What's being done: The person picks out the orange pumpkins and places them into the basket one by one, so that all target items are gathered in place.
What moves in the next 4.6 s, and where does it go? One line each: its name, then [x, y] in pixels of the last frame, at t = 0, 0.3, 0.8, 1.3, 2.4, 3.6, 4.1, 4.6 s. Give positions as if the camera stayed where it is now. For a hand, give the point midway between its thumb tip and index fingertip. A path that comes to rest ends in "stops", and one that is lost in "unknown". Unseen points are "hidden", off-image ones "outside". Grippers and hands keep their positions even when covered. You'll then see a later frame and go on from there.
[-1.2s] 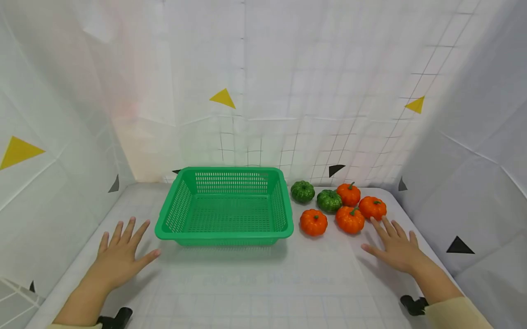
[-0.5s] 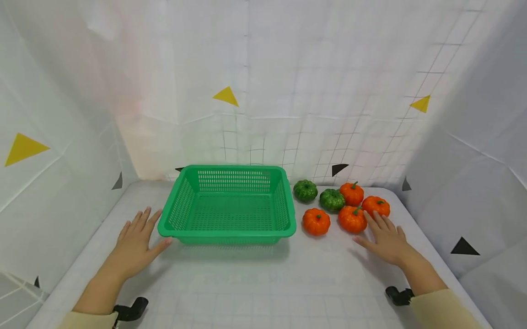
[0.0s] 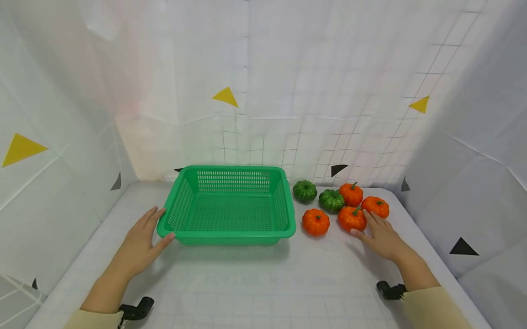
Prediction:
orange pumpkin: [352, 219] [352, 219] [352, 219] [352, 219] [352, 220] [353, 216] [342, 215] [324, 211]
right hand: [363, 222] [363, 220] [361, 218] [362, 218] [361, 218] [363, 215] [353, 212] [336, 210]

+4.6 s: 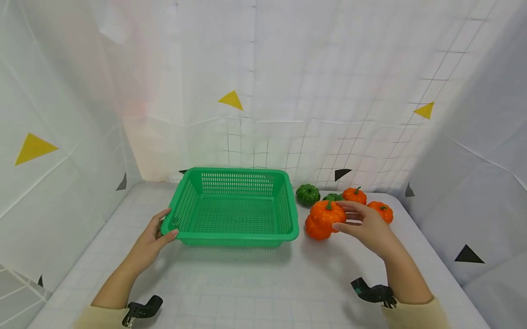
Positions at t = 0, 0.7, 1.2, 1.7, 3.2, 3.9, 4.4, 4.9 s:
orange pumpkin: [328, 215] [301, 210] [281, 208] [263, 206] [215, 212] [208, 215] [209, 219] [206, 220]
right hand: [340, 214] [313, 208] [292, 207] [272, 203] [222, 208] [214, 211] [217, 215] [216, 216]

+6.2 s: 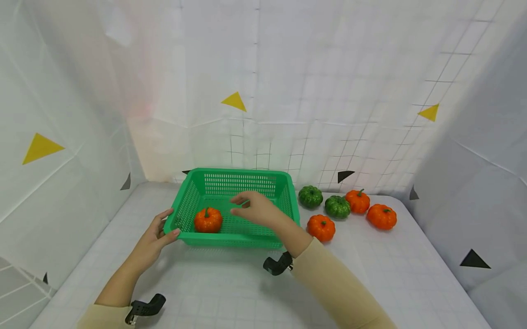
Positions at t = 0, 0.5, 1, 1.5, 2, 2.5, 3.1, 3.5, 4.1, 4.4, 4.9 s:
right hand: [235, 208] [255, 212] [278, 214] [303, 216] [319, 217] [332, 218] [334, 224] [331, 224] stops

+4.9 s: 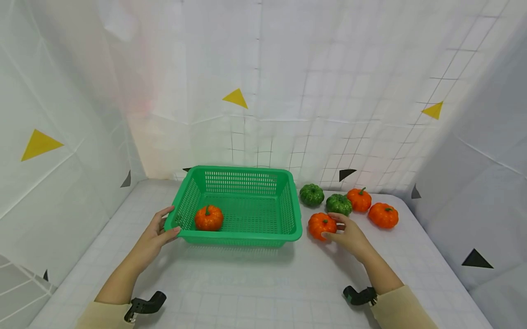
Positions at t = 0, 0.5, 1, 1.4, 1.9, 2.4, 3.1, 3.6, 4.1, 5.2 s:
orange pumpkin: [322, 227] [323, 224] [323, 216] [312, 209] [294, 201] [273, 195] [252, 189] [246, 190] [246, 196] [239, 202]
right hand: [330, 223] [331, 220] [332, 214] [321, 206] [301, 196] [280, 191] [259, 184] [251, 185] [250, 192] [246, 199]

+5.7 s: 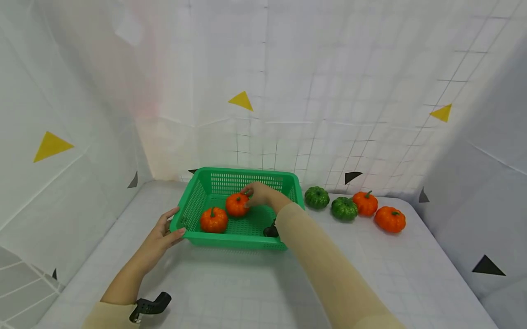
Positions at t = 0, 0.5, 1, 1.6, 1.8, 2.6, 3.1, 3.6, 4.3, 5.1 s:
right hand: [247, 201] [248, 200] [251, 194] [264, 195] [270, 197] [292, 204] [307, 207] [325, 212] [344, 216] [369, 219]

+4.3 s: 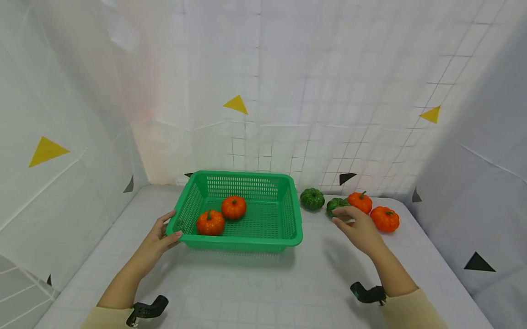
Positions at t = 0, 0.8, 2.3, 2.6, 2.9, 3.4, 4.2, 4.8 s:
right hand: [339, 216] [363, 219] [400, 220] [399, 218] [399, 217] [398, 214] stops

